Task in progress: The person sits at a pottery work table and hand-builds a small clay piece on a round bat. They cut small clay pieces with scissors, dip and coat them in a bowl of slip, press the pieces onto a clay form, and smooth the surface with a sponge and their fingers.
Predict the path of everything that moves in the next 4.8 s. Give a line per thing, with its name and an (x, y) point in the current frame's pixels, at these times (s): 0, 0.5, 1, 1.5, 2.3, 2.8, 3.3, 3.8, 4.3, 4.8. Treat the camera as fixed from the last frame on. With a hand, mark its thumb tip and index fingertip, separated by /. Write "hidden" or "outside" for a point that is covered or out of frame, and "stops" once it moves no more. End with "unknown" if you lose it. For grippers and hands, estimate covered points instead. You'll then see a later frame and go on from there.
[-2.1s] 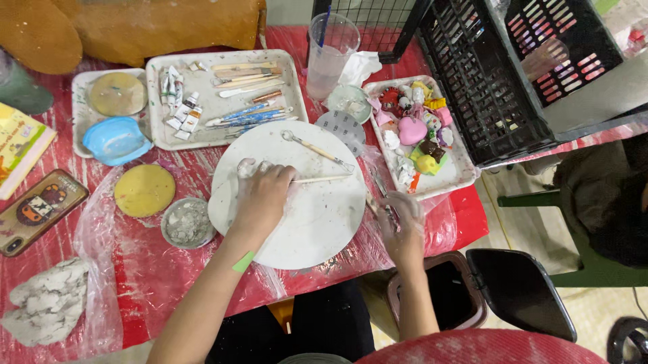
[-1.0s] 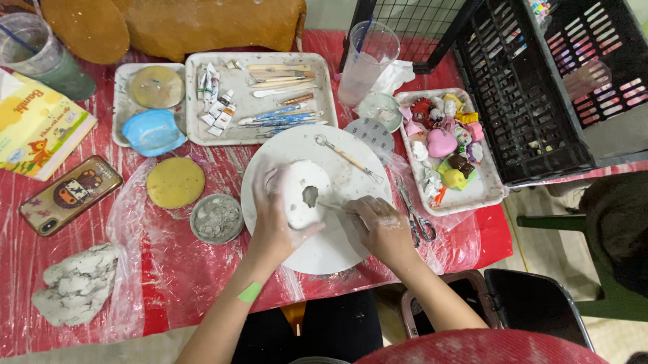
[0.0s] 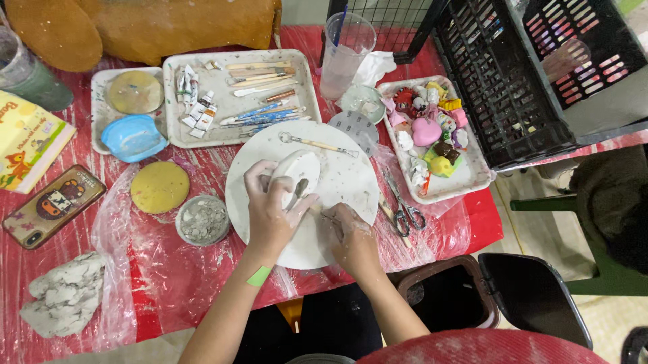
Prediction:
round white plaster mold: (298, 177) (299, 176) (289, 174) (287, 172) (280, 175) (276, 174) (278, 179) (227, 204) (270, 220) (290, 212)
flat wooden modeling tool: (322, 209) (323, 206) (308, 195) (305, 187) (299, 189) (299, 173) (297, 177) (367, 171) (377, 180) (386, 189)
left hand: (314, 196)/(287, 185) (309, 196)/(299, 175) (293, 183)/(277, 159) (293, 181)/(275, 159) (282, 182)/(259, 158) (272, 176)/(252, 149) (267, 173)/(255, 152) (210, 198)/(199, 175) (255, 198)/(256, 186) (298, 249)/(276, 171)
right hand: (325, 225)/(328, 216) (329, 223)/(330, 212) (320, 216)/(313, 203) (309, 196)/(309, 191) (312, 198)/(314, 192) (319, 192)/(305, 175) (319, 190)/(310, 180) (379, 189)/(374, 178) (384, 166)/(385, 159) (344, 142)/(345, 134)

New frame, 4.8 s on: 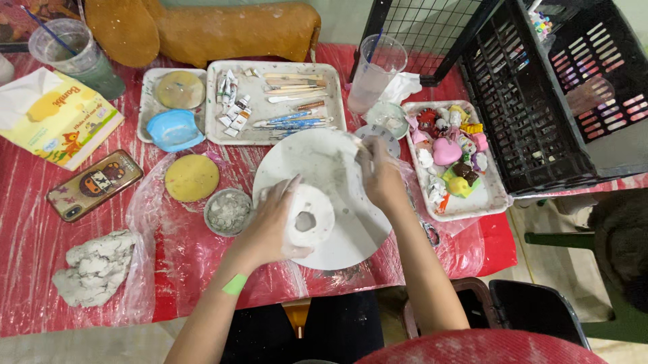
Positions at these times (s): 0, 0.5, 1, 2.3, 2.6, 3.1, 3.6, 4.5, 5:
round white plaster mold: (307, 215) (321, 207) (321, 206) (322, 206) (321, 207) (323, 208) (324, 205) stops
flat wooden modeling tool: (401, 204) (409, 214) stops
double-ended wire loop tool: (358, 145) (370, 169) (362, 189) (357, 179) (357, 182) (357, 176) (358, 184) (341, 214) (350, 206)
left hand: (310, 253)/(298, 174) (331, 244)/(304, 167) (332, 241)/(303, 170) (328, 242)/(306, 173) (327, 242)/(306, 173) (330, 243)/(308, 173) (330, 240)/(311, 170) (323, 198)/(329, 190) (325, 246)/(313, 164)
right hand: (365, 155)/(366, 147) (377, 155)/(365, 180) (376, 177)/(367, 208) (372, 162)/(366, 195) (366, 168)/(367, 200) (367, 168)/(365, 194) (371, 163)/(367, 190) (370, 205)/(358, 184) (359, 216)/(353, 203)

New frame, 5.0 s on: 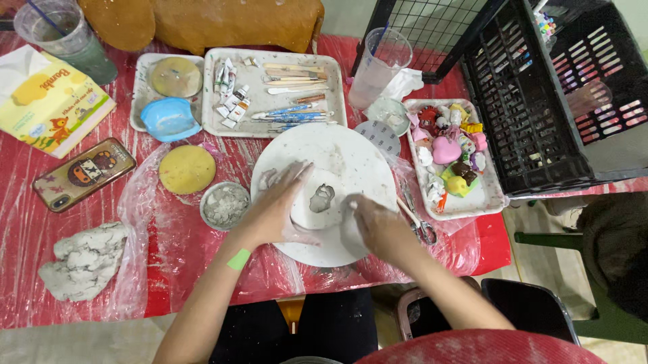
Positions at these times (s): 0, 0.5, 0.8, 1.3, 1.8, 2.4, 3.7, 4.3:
double-ended wire loop tool: (356, 205) (343, 218) (342, 214) (343, 215) (334, 214) (340, 190) (329, 215) (329, 210)
left hand: (322, 243)/(312, 159) (332, 238)/(310, 165) (333, 238)/(309, 169) (334, 238)/(308, 170) (323, 229)/(308, 168) (332, 234)/(304, 167) (316, 237)/(304, 170) (325, 236)/(304, 168)
right hand: (357, 214)/(351, 200) (346, 226)/(339, 218) (339, 221)/(336, 215) (341, 221)/(336, 215) (337, 227)/(331, 209) (339, 197)/(336, 186) (334, 234)/(326, 220) (339, 230)/(327, 203)

